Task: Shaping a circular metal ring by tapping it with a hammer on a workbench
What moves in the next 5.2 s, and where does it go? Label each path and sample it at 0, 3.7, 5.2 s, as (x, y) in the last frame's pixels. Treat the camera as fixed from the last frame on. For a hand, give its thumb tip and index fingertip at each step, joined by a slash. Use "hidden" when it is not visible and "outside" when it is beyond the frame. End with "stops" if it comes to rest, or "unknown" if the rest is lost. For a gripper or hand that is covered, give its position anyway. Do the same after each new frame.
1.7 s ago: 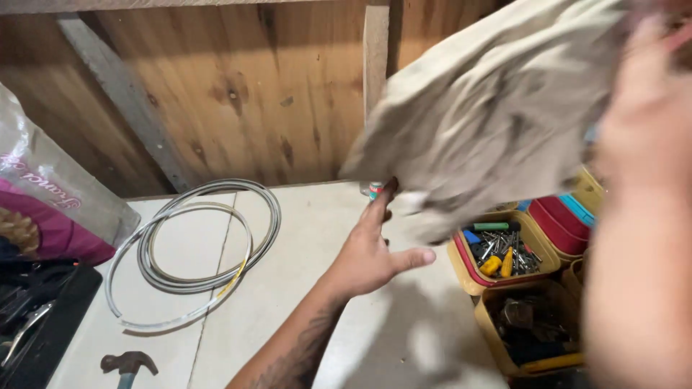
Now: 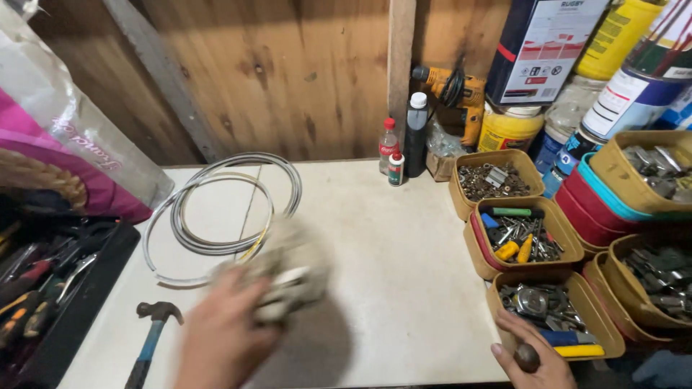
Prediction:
open silver ring with yellow patch: (208, 229) (335, 271) (342, 263)
chisel with worn red and blue handle: (526, 356) (444, 351) (362, 309)
left hand: (285, 329)/(275, 285) (300, 326)/(305, 311) (330, 326)/(329, 326)
right hand: (498, 344)/(497, 322) (417, 345)/(419, 339) (361, 315)/(365, 295)

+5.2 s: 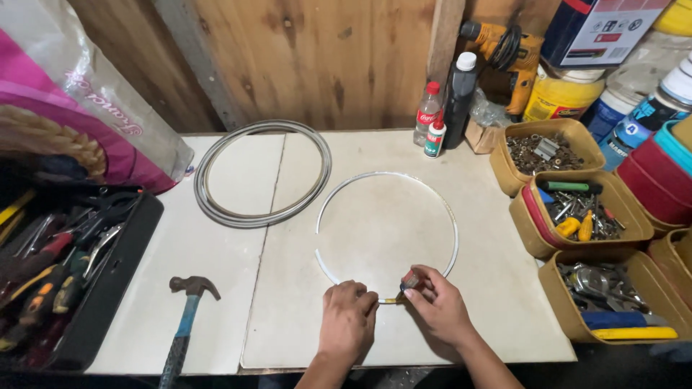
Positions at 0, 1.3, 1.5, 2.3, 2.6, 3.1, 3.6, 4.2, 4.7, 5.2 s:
blue-handled claw hammer: (185, 323) (185, 323) (185, 323) (185, 323) (185, 323) (179, 335) (332, 333) (341, 326) (340, 327) (356, 313)
left hand: (377, 302)/(375, 302) (374, 303)/(374, 298) (374, 302)/(374, 298) (373, 304)/(373, 299) (352, 296)/(351, 280) (180, 348)/(170, 329) (339, 342)/(333, 316) (347, 334)/(340, 308) (347, 335)/(339, 309) (359, 329)/(355, 294)
right hand: (408, 291)/(410, 270) (396, 289)/(398, 257) (394, 288)/(397, 258) (394, 293)/(392, 278) (393, 296)/(397, 293) (395, 293)/(394, 278) (399, 294)/(393, 280) (396, 293)/(394, 283) (396, 292)/(395, 286) (395, 294)/(393, 290)

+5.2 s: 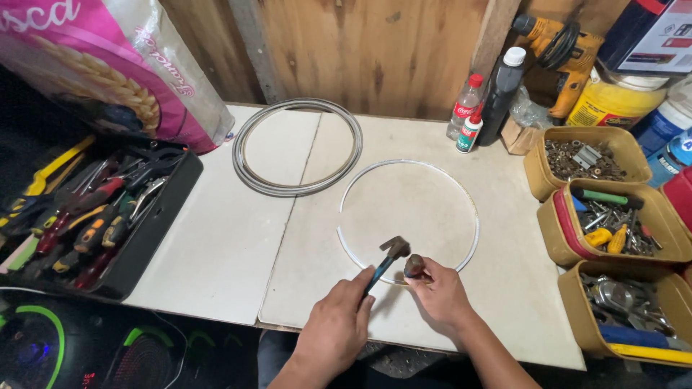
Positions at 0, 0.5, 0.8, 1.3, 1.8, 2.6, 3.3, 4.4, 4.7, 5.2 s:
blue-handled claw hammer: (370, 284) (386, 277) (379, 279) (382, 282) (385, 284) (384, 287) (384, 287) (385, 308) (371, 296) (372, 292)
chisel with worn red and blue handle: (413, 268) (412, 270) (414, 268) (414, 269) (413, 271) (412, 273) (412, 274) (443, 251) (454, 256) (447, 261)
left hand: (370, 301)/(370, 268) (381, 302)/(388, 264) (375, 304)/(380, 267) (377, 306)/(383, 269) (378, 310)/(386, 272) (376, 312)/(385, 275) (376, 313)/(385, 275) (376, 331)/(388, 297) (366, 316)/(373, 284) (367, 312)/(373, 281)
right hand: (408, 277)/(407, 273) (408, 281)/(410, 279) (407, 280)/(409, 278) (407, 281)/(409, 278) (409, 281)/(409, 279) (409, 281)/(409, 278) (408, 282)/(411, 282) (432, 258)/(435, 253) (444, 266)/(452, 268) (437, 269)/(446, 271)

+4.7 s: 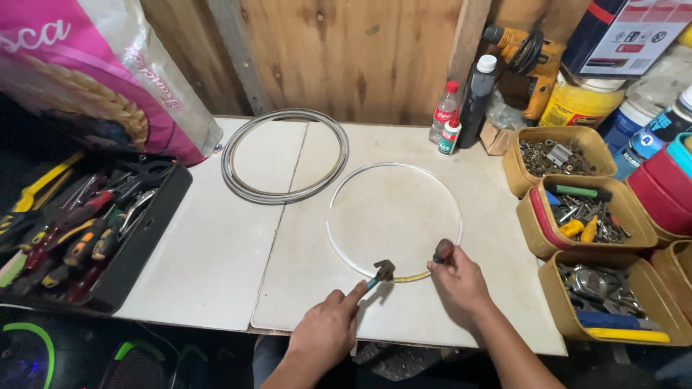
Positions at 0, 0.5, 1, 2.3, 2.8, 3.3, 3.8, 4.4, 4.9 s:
open silver ring with yellow patch: (395, 221) (400, 220) (402, 221) (411, 223) (406, 220) stops
blue-handled claw hammer: (361, 293) (362, 289) (380, 295) (275, 290) (263, 278) (267, 279) (267, 279) (306, 271) (368, 266)
chisel with worn red and blue handle: (441, 254) (434, 258) (438, 256) (440, 256) (408, 262) stops
left hand: (358, 314)/(364, 283) (359, 310)/(364, 280) (371, 315)/(381, 284) (280, 304)/(276, 278) (283, 290)/(277, 269) (284, 290)/(282, 277) (285, 289)/(282, 277) (312, 283)/(309, 260) (364, 290)/(374, 253)
right hand: (431, 264)/(439, 266) (425, 267)/(434, 268) (428, 267)/(432, 267) (437, 266)/(440, 256) (402, 273)/(407, 271) (402, 271)/(407, 269) (400, 272)/(405, 268) (399, 275)/(401, 272) (400, 274)/(400, 272)

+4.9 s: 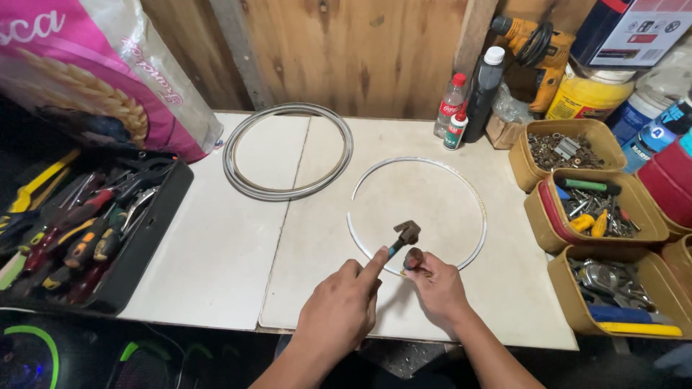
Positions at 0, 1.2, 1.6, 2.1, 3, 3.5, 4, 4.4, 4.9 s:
blue-handled claw hammer: (378, 265) (388, 265) (390, 267) (390, 269) (389, 271) (390, 270) (387, 276) (368, 274) (353, 285)
chisel with worn red and blue handle: (412, 260) (411, 262) (412, 262) (412, 262) (411, 264) (411, 265) (411, 266) (412, 259) (431, 252)
left hand: (375, 290)/(384, 252) (372, 295)/(392, 252) (380, 296)/(393, 259) (377, 297)/(392, 259) (374, 300)/(391, 260) (375, 301)/(392, 260) (374, 302)/(390, 265) (370, 291)/(372, 260) (353, 299)/(356, 269)
right hand: (408, 272)/(408, 270) (408, 271)/(410, 271) (409, 270)/(410, 269) (408, 271)/(412, 270) (408, 273)/(411, 271) (408, 273)/(409, 269) (407, 273)/(408, 272) (407, 272)/(407, 259) (417, 259)/(427, 254)

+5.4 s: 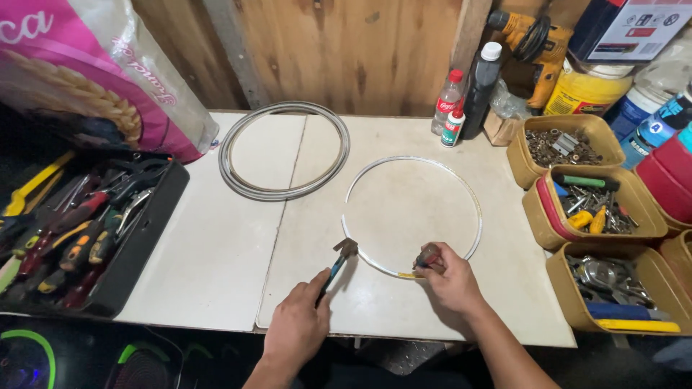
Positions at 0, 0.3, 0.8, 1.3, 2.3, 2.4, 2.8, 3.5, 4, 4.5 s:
blue-handled claw hammer: (325, 283) (343, 288) (360, 284) (361, 284) (363, 283) (363, 283) (365, 282) (375, 278) (387, 276) (388, 279)
left hand: (325, 301)/(327, 270) (345, 302)/(344, 273) (361, 298)/(361, 269) (362, 299)/(362, 269) (364, 298)/(364, 267) (364, 298)/(364, 267) (366, 298)/(367, 269) (377, 295)/(379, 263) (381, 300)/(388, 267) (381, 304)/(389, 270)
right hand: (420, 269)/(422, 253) (415, 271)/(415, 255) (414, 272)/(413, 254) (412, 273)/(411, 257) (412, 272)/(412, 255) (412, 272)/(411, 257) (414, 272)/(411, 259) (412, 271)/(412, 268) stops

